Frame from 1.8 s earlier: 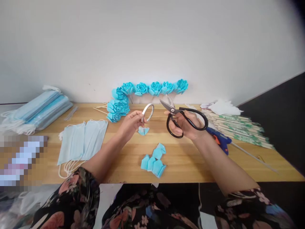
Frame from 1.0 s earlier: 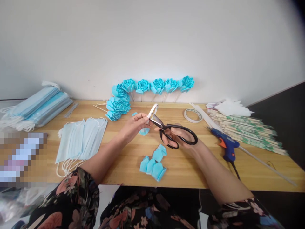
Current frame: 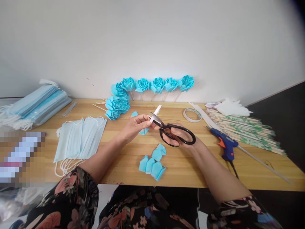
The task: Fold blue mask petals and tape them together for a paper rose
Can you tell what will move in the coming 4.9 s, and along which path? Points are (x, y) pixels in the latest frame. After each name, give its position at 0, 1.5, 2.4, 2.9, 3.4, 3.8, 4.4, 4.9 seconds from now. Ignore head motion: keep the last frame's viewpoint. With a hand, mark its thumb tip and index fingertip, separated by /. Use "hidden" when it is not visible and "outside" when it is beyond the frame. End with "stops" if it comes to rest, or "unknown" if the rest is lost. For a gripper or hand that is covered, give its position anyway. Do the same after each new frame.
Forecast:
black-handled scissors: (170, 130) (169, 131) (168, 133) (167, 133) (175, 138) (201, 114) (171, 138) (183, 138)
thin white tape roll: (155, 114) (149, 111) (154, 115) (153, 114) (154, 110) hidden hidden hidden
left hand: (153, 122)/(152, 124) (147, 113)/(148, 121) (151, 120)/(150, 125) (150, 120)/(150, 125) (151, 116)/(152, 117) unknown
right hand: (171, 129)/(155, 130) (177, 134)/(154, 132) (172, 133)/(154, 134) (167, 132)/(153, 134) (173, 142)/(156, 137) (225, 114)/(186, 102) (169, 132)/(170, 135) (157, 127)/(154, 123)

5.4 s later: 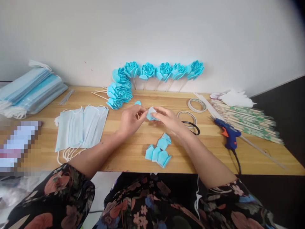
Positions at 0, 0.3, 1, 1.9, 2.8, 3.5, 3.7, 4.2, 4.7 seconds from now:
blue and white mask piece: (152, 114) (151, 113) (151, 115) (151, 120) (150, 119) (151, 113) (154, 111) (148, 114) (149, 114)
left hand: (147, 112)/(146, 115) (146, 109)/(144, 113) (154, 120)/(149, 109) (148, 110)/(143, 121) (147, 117)/(144, 119) (148, 111)/(144, 115) (148, 110)/(146, 114) (150, 114)/(146, 115) (147, 111)/(145, 117)
right hand: (151, 113)/(148, 109) (152, 118)/(149, 110) (153, 117)/(150, 109) (152, 116)/(149, 113) (152, 114)/(150, 112) (151, 117)/(149, 107) (152, 117)/(150, 108) (149, 121)/(147, 108) (151, 117)/(148, 109)

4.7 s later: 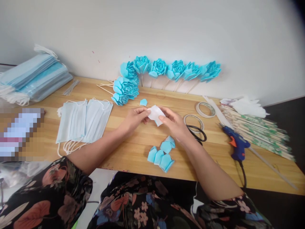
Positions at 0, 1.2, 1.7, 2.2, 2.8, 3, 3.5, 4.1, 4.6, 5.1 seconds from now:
blue and white mask piece: (156, 114) (159, 116) (160, 116) (156, 119) (158, 115) (158, 117) (156, 118) (157, 117) (160, 120) (157, 124)
left hand: (154, 111)/(151, 117) (163, 123)/(157, 131) (155, 116)/(155, 120) (158, 118)/(151, 122) (154, 117)/(148, 121) (154, 110)/(151, 113) (157, 116)/(152, 115) (153, 111)/(150, 117) (156, 113)/(153, 121) (161, 119)/(151, 120)
right hand: (157, 117)/(154, 108) (162, 113)/(161, 116) (161, 113)/(159, 116) (159, 116)/(156, 118) (162, 112)/(159, 113) (162, 113)/(158, 115) (160, 115)/(156, 117) (162, 112)/(160, 115) (163, 110)/(163, 120) (157, 117)/(157, 123)

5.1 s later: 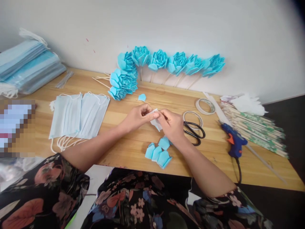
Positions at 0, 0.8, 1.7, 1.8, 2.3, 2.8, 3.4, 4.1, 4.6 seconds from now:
blue and white mask piece: (156, 120) (159, 115) (158, 113) (158, 112) (155, 109) (153, 105) (156, 113) (152, 114) (153, 115)
left hand: (161, 115)/(150, 116) (157, 113)/(155, 115) (155, 110)/(151, 112) (155, 110)/(151, 112) (151, 104)/(147, 107) (149, 102)/(145, 106) (154, 107)/(151, 111) (156, 110)/(152, 111) (157, 112)/(152, 113)
right hand: (156, 113)/(156, 119) (164, 108)/(161, 113) (165, 105)/(163, 114) (164, 104)/(163, 114) (175, 99)/(161, 105) (167, 103)/(163, 101) (163, 106)/(163, 109) (160, 109)/(160, 104) (163, 107)/(162, 111)

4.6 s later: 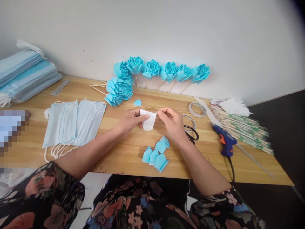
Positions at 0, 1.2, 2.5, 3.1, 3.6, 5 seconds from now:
blue and white mask piece: (148, 120) (142, 113) (144, 115) (144, 113) (143, 114) (142, 111)
left hand: (152, 116)/(148, 117) (145, 110)/(141, 111) (147, 112)/(145, 111) (146, 109)/(144, 111) (145, 109)/(143, 110) (144, 108)/(141, 108)
right hand: (158, 112)/(157, 115) (172, 131)/(172, 136) (202, 219)/(193, 208) (153, 110)/(152, 111) (153, 107)/(153, 110) outside

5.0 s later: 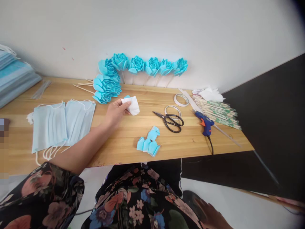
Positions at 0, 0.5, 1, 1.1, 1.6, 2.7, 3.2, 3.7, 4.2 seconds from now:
blue and white mask piece: (132, 106) (133, 106) (133, 108) (133, 107) (136, 109) (145, 107) (141, 117) (137, 106) (137, 106)
left hand: (133, 102)/(131, 103) (134, 102)/(132, 104) (135, 103)/(133, 105) (135, 103)/(133, 105) (137, 105)/(136, 107) (134, 103)/(133, 107) (142, 110)/(140, 110) (134, 103)/(132, 106) (135, 103)/(131, 107)
right hand: (198, 213)/(194, 207) (182, 160)/(179, 162) (155, 108)/(153, 116) (155, 99)/(151, 108) (138, 104)/(141, 110) (149, 100)/(149, 105) (140, 107)/(141, 111) (150, 98)/(144, 103) (144, 103)/(145, 106)

